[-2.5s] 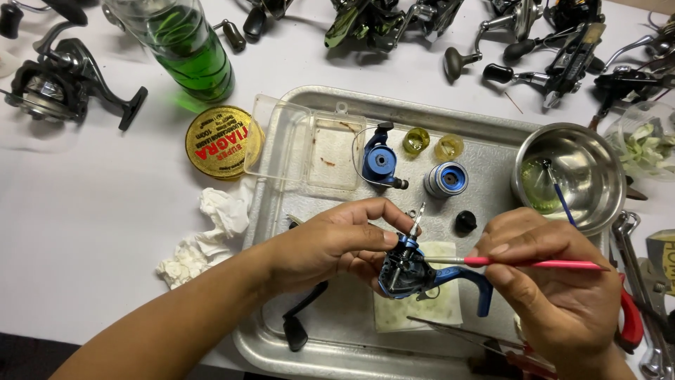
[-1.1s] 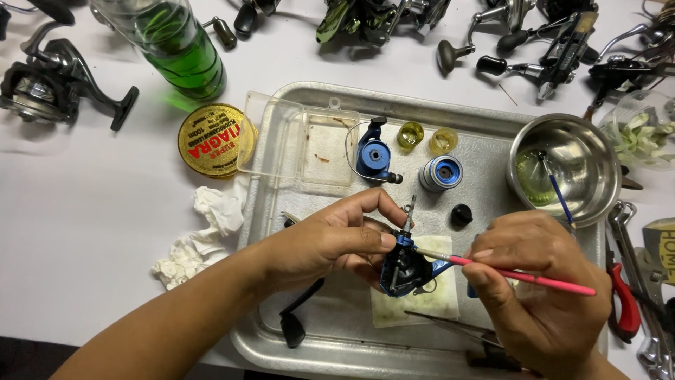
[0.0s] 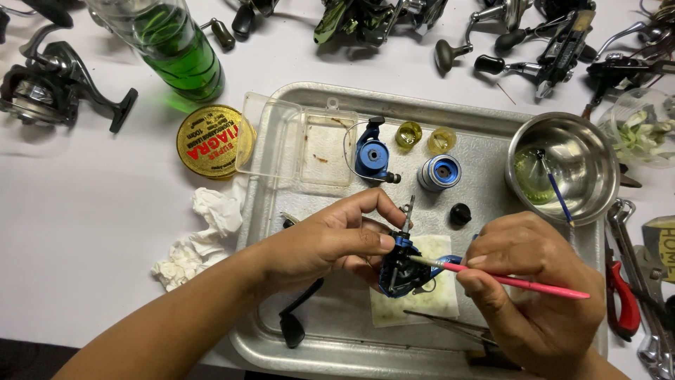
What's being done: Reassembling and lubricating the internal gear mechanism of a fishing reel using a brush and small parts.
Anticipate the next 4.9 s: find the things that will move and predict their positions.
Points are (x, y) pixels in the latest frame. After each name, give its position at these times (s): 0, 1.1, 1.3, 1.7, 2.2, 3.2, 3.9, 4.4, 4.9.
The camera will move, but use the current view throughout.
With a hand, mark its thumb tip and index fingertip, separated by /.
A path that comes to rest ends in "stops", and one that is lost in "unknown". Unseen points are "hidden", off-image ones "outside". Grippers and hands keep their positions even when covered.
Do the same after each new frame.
pink-handled paintbrush: (496, 278) (603, 215) (624, 179) (441, 64) (364, 104) (364, 121) stops
blue fishing reel body: (406, 269) (407, 279) (406, 288) (403, 296) (401, 291) (401, 266) (413, 242) (399, 226) (377, 203)
left hand: (393, 242)/(401, 229) (395, 253)/(405, 240) (395, 266)/(405, 249) (393, 272)/(402, 255) (392, 266)/(405, 251) (387, 243)/(393, 228) (386, 231)/(394, 208) (383, 211)/(397, 199) (356, 181)/(363, 175)
right hand: (465, 269)/(480, 271) (619, 230)/(623, 221) (650, 204)/(645, 188) (434, 86)/(431, 34) (376, 110)/(371, 110) (391, 63)/(388, 58) (479, 219)/(472, 176) (539, 198)/(532, 170) (475, 238)/(467, 231)

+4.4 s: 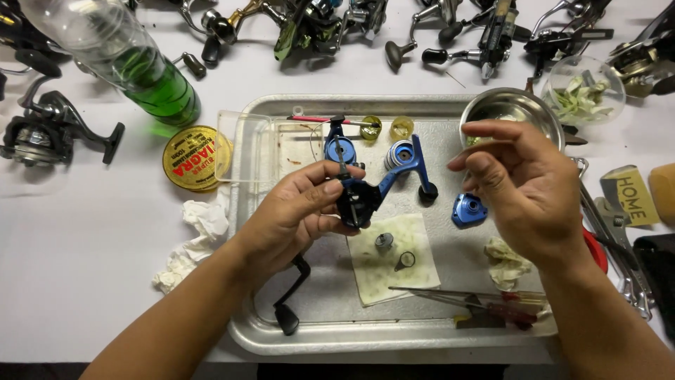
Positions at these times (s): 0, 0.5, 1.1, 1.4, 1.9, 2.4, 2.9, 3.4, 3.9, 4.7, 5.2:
blue fishing reel body: (362, 201) (342, 185) (349, 199) (353, 204) (360, 213) (372, 251) stops
grey metal drive gear: (384, 242) (384, 242) (379, 248) (381, 253) (431, 254) (452, 207) (449, 197) (452, 193) (447, 192) (433, 202) (439, 197)
left hand: (343, 189)/(359, 179) (319, 168)/(327, 164) (329, 181)/(327, 177) (334, 180)/(336, 174) (347, 199)/(336, 180) (364, 237)/(356, 214) (366, 239)/(364, 209) (364, 238)/(365, 208) (372, 249)/(367, 217) (373, 251)/(367, 222) (373, 252)/(366, 226)
right hand: (472, 156)/(465, 135) (432, 203)/(424, 198) (378, 258)/(375, 241) (382, 265)/(376, 249) (431, 272)/(427, 251) (458, 219)/(461, 198) (455, 207)/(457, 189) (462, 199)/(462, 186) (458, 199)/(458, 189) (436, 219)/(443, 192) (454, 203)/(446, 191)

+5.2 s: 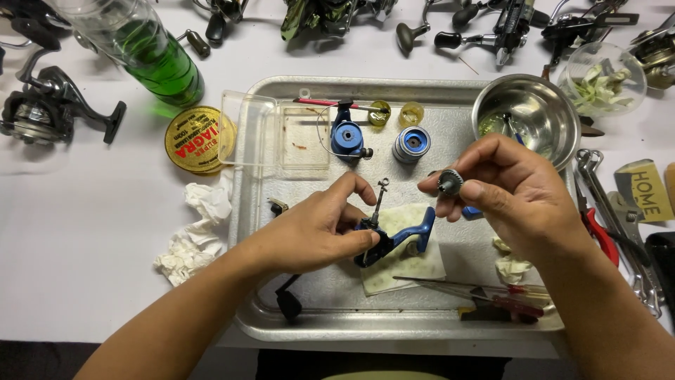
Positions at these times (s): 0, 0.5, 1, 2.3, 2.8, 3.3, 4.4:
pink-handled paintbrush: (337, 103) (337, 103) (337, 103) (337, 103) (337, 103) (334, 104) (371, 3)
grey metal drive gear: (449, 183) (453, 179) (434, 199) (378, 228) (361, 184) (367, 189) (380, 214)
left hand: (378, 238)/(372, 212) (382, 238)/(359, 209) (382, 237)/(360, 213) (365, 234)/(384, 225) (353, 195)/(363, 191) (362, 197)/(368, 190) (369, 216)/(377, 212)
right hand: (465, 189)/(457, 177) (471, 183)/(446, 164) (441, 216)/(450, 191) (382, 251)/(395, 238) (386, 156)/(372, 140) (313, 83)/(324, 84) outside

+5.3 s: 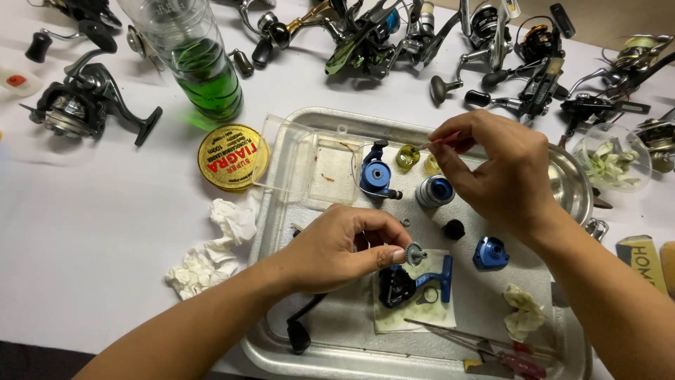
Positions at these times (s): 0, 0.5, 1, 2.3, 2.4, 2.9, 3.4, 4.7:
pink-handled paintbrush: (441, 140) (435, 143) (491, 120) (509, 233) (510, 231) (520, 229) (504, 245) (517, 247)
grey metal drive gear: (415, 253) (414, 254) (411, 246) (412, 253) (412, 254) (414, 262) (419, 275) (417, 276)
left hand: (405, 257)/(411, 255) (404, 257)/(410, 254) (402, 250)/(411, 246) (407, 257)/(415, 252) (408, 257)/(415, 252) (408, 264)/(416, 260) (409, 275)/(418, 274) (410, 274)/(416, 273)
right hand: (431, 143)/(438, 137) (424, 144)/(429, 140) (481, 122)/(495, 115) (527, 230)/(537, 215) (528, 229)/(539, 213) (537, 226)/(550, 208) (515, 244)/(531, 229) (528, 246)/(547, 232)

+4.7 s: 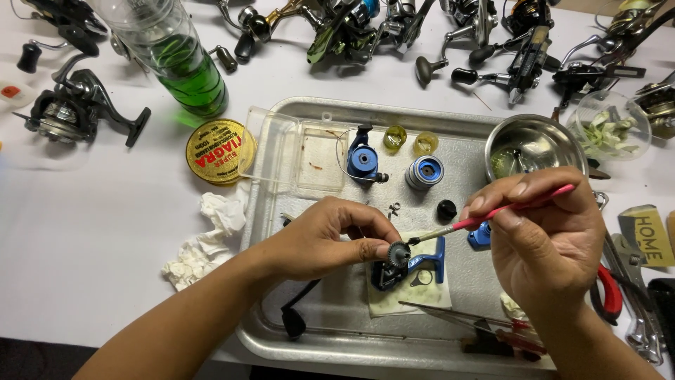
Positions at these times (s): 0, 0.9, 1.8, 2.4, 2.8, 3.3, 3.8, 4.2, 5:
pink-handled paintbrush: (489, 215) (492, 242) (491, 249) (493, 241) (493, 236) (496, 245) (497, 247) (500, 239) (491, 227)
grey metal drive gear: (399, 254) (396, 228) (394, 227) (393, 228) (393, 231) (394, 232) (393, 237) (395, 247) (396, 251)
left hand: (391, 252)/(399, 252) (388, 232)/(395, 231) (387, 232)/(393, 228) (386, 233)/(392, 230) (384, 235)/(392, 228) (387, 236)/(393, 231) (387, 239)/(395, 231) (387, 245)/(398, 241) (387, 250)/(400, 246)
right hand: (504, 215)/(521, 198) (496, 246)/(531, 236) (498, 250)/(519, 249) (499, 242)/(523, 238) (498, 238)/(525, 231) (503, 244)/(521, 243) (501, 247)/(524, 246) (510, 240)/(537, 237) (502, 228)/(523, 219)

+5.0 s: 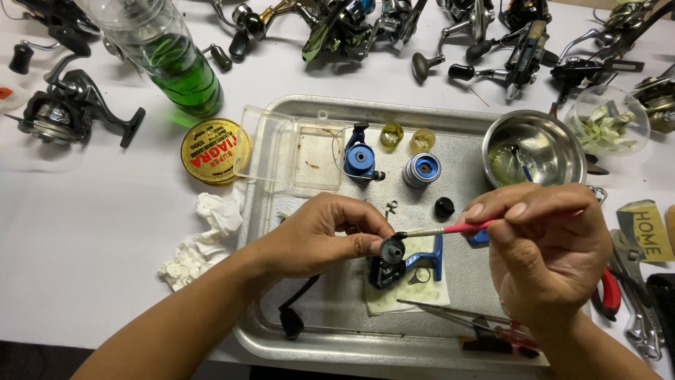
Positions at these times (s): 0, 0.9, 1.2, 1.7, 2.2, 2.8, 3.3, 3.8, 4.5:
pink-handled paintbrush: (487, 225) (460, 216) (446, 214) (457, 209) (462, 206) (465, 202) (454, 210) (454, 210) (458, 206)
grey metal drive gear: (392, 250) (386, 227) (386, 226) (386, 228) (385, 230) (386, 233) (385, 235) (385, 235) (385, 244)
left hand: (384, 249)/(396, 244) (379, 234)/(386, 224) (379, 234)/(385, 221) (379, 232)/(384, 220) (380, 234)/(384, 223) (381, 236)/(387, 230) (381, 239)/(389, 232) (378, 236)/(388, 235) (379, 241)/(392, 246)
right hand: (498, 226)/(519, 217) (485, 205)/(487, 197) (467, 202)/(474, 196) (480, 191)/(485, 192) (483, 188)/(490, 187) (485, 185)/(492, 182) (476, 197)/(482, 190) (477, 200)/(485, 189) (481, 197)/(489, 186)

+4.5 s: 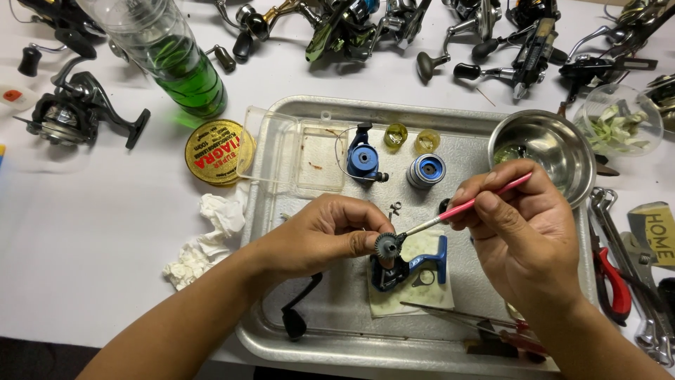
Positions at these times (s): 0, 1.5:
pink-handled paintbrush: (462, 208) (445, 217)
right hand: (485, 198)/(493, 188) (465, 211)/(472, 196)

